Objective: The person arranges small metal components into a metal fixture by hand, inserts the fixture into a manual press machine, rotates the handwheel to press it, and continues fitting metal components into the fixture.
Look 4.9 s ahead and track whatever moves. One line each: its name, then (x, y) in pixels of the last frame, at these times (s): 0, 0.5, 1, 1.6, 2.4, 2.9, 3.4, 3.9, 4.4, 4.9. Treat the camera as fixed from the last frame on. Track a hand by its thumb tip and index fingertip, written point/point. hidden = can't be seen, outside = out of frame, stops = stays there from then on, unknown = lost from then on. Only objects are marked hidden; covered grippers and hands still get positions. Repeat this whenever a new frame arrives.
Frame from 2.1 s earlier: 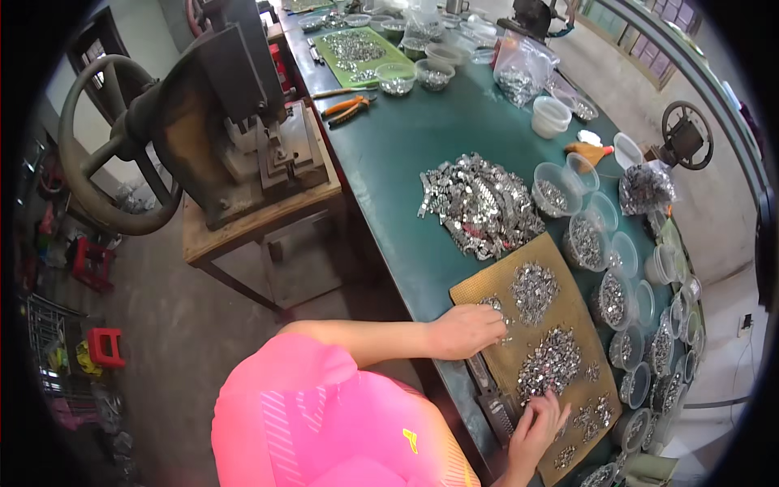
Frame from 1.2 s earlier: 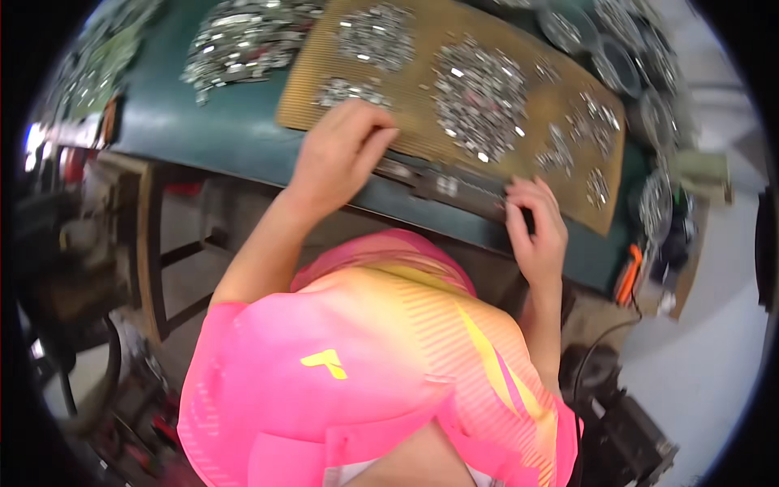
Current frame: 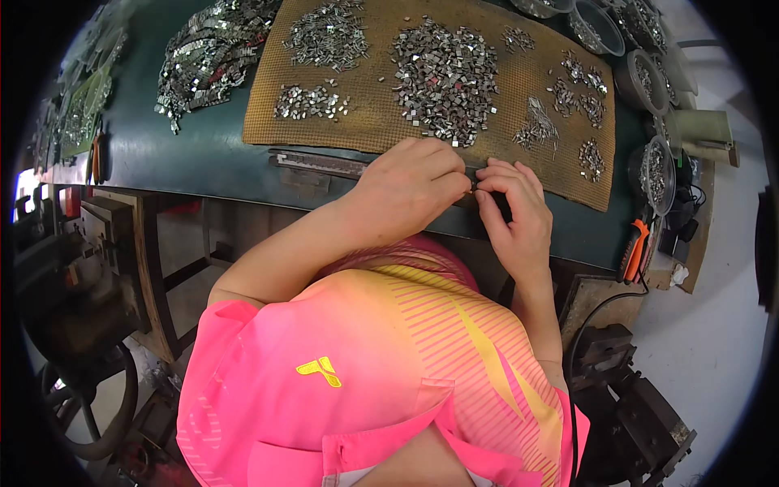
small silver metal link: hidden hidden hidden (362, 103) (469, 138) (476, 141) (475, 141) (472, 165) (468, 189) (467, 186)
left hand: (450, 199)/(460, 186) (353, 140)/(354, 127) (337, 126)/(338, 118) (339, 124)/(333, 115) (361, 121)/(355, 116) (355, 120)/(349, 117) (346, 116)/(340, 115) (331, 119)/(327, 115) (379, 145)/(375, 137) (438, 187)/(437, 176)
right hand: (480, 193)/(485, 185) (476, 195)/(487, 186) (423, 134)/(414, 120) (372, 104)/(371, 100) (478, 148)/(474, 140) (487, 149)/(483, 142) (485, 150)/(481, 143) (487, 164)/(487, 154) (472, 193)/(476, 185) (477, 192)/(479, 180)

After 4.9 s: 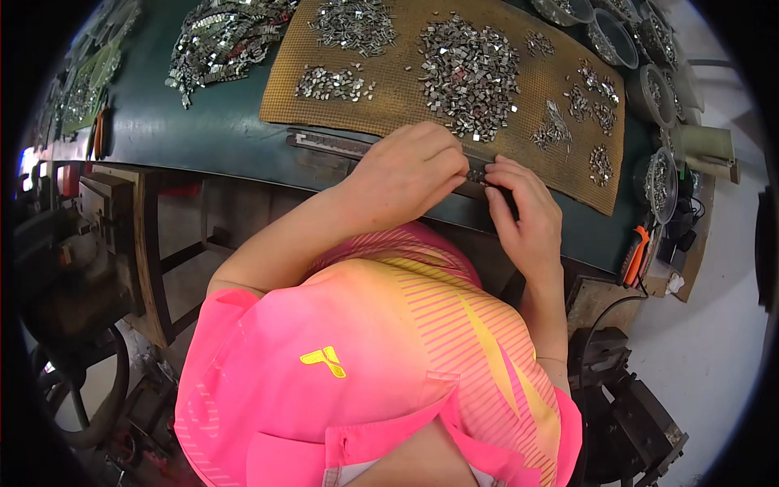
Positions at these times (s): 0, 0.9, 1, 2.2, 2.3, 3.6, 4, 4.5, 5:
small silver metal link: hidden hidden hidden (392, 96) (392, 96) (403, 92) (472, 162) (469, 178) (469, 179)
left hand: (455, 180)/(456, 168) (470, 184)/(471, 170) (461, 181)/(466, 167) (348, 115)/(353, 101) (348, 114)/(353, 101) (363, 106)/(360, 99) (353, 102)/(353, 95) (433, 166)/(433, 152) (451, 183)/(456, 173)
right hand: (492, 188)/(495, 177) (509, 194)/(512, 185) (513, 194)/(516, 184) (441, 122)/(407, 106) (440, 120)/(409, 105) (414, 92)/(413, 86) (480, 162)/(481, 156) (476, 184)/(478, 176) (476, 183)/(479, 174)

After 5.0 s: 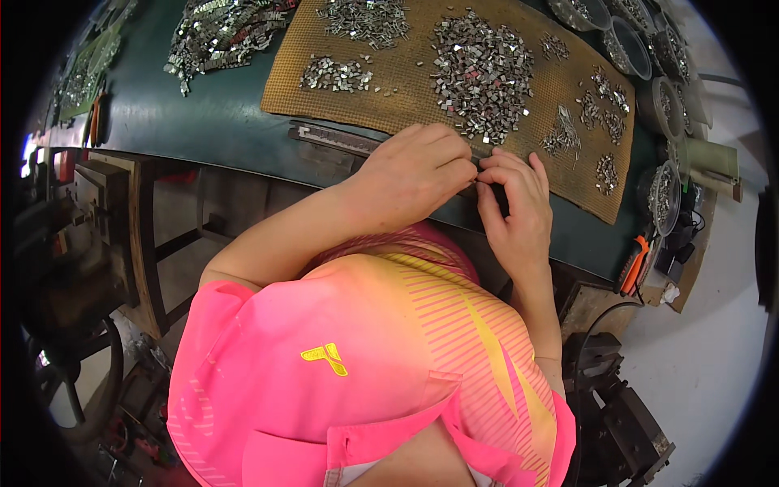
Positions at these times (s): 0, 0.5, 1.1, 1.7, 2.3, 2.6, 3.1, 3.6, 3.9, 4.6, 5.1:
small silver metal link: hidden hidden hidden (400, 93) (421, 92) (470, 170) (463, 179) hidden hidden hidden hidden
small flat metal link: hidden hidden hidden hidden hidden hidden hidden hidden (489, 138) (503, 149) (517, 188)
left hand: (457, 183)/(464, 174) (367, 92)/(371, 80) (387, 97)/(387, 89) (387, 101)/(388, 92) (386, 96)/(383, 90) (382, 94)/(377, 87) (368, 92)/(365, 84) (383, 98)/(386, 86) (449, 138)/(463, 125) (479, 148)/(482, 138) (476, 138)/(477, 127)
right hand: (482, 185)/(486, 176) (475, 184)/(484, 175) (436, 106)/(426, 93) (412, 92)/(412, 84) (432, 95)/(433, 88) (478, 168)/(482, 163) (470, 180)/(473, 177) (525, 163)/(527, 150) (514, 159)/(505, 138) (513, 154)/(519, 149) (522, 184)/(532, 178)

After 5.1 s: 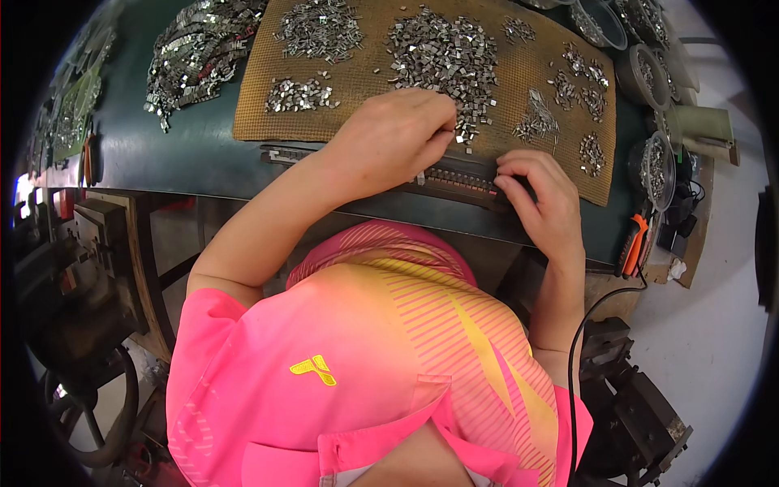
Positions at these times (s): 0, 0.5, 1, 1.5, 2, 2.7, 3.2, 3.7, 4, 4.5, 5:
left hand: (445, 137)/(442, 125) (426, 137)/(428, 123) (465, 177)/(468, 165) (464, 158)/(469, 147) (469, 145)/(469, 137) (440, 147)/(440, 134) (435, 148)/(435, 134) (461, 179)/(462, 167) (465, 182)/(469, 176) (456, 147)/(456, 133) (456, 140)/(453, 128)
right hand: (499, 177)/(509, 169) (485, 172)/(496, 163) (482, 153)/(493, 150) (499, 159)/(508, 155) (486, 189)/(497, 181) (492, 131)/(500, 128) (477, 186)/(486, 175) (475, 138)/(485, 135) (475, 140)/(486, 137) (485, 160)/(491, 153) (479, 156)/(485, 151)

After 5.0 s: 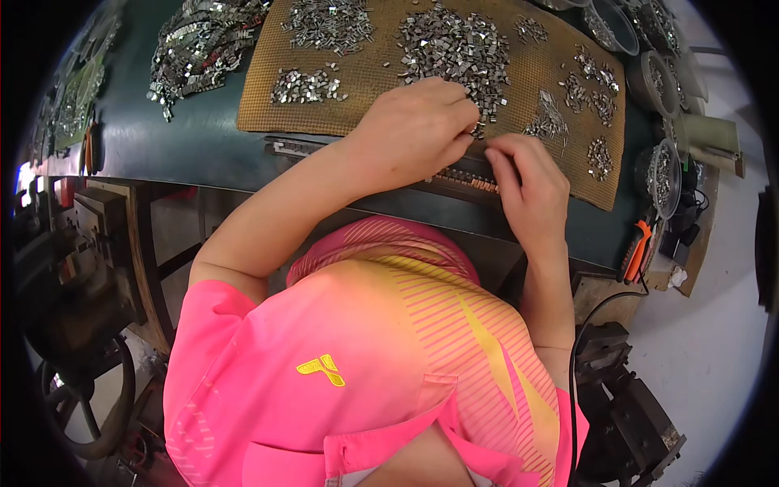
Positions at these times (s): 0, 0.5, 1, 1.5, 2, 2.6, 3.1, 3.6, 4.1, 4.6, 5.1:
left hand: (464, 138)/(461, 125) (434, 136)/(435, 122) (462, 172)/(463, 161) (458, 154)/(463, 146) (481, 137)/(483, 128) (461, 120)/(464, 107) (445, 167)/(448, 157) (441, 173)/(451, 165) (428, 166)/(438, 154) (441, 179)/(443, 169) (437, 174)/(440, 164)
right hand: (487, 155)/(493, 149) (503, 138)/(510, 138) (490, 139)/(498, 137) (492, 143)/(499, 142) (493, 161)/(499, 155) (480, 183)/(479, 173) (484, 141)/(493, 136) (487, 153)/(495, 147) (466, 173)/(468, 161) (477, 138)/(487, 137) (485, 146)/(492, 143)

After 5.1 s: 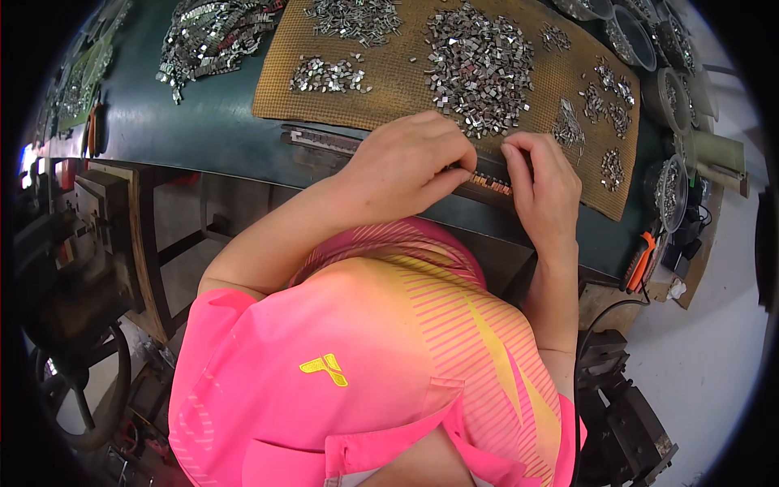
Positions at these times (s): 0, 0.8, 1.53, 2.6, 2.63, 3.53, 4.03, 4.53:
right hand: (504, 150)/(512, 147) (499, 181)/(502, 172) (474, 178)/(477, 168) (481, 177)/(486, 167) (485, 177)/(490, 167) (498, 182)/(500, 172) (510, 184)/(510, 171) (517, 197)/(522, 186)

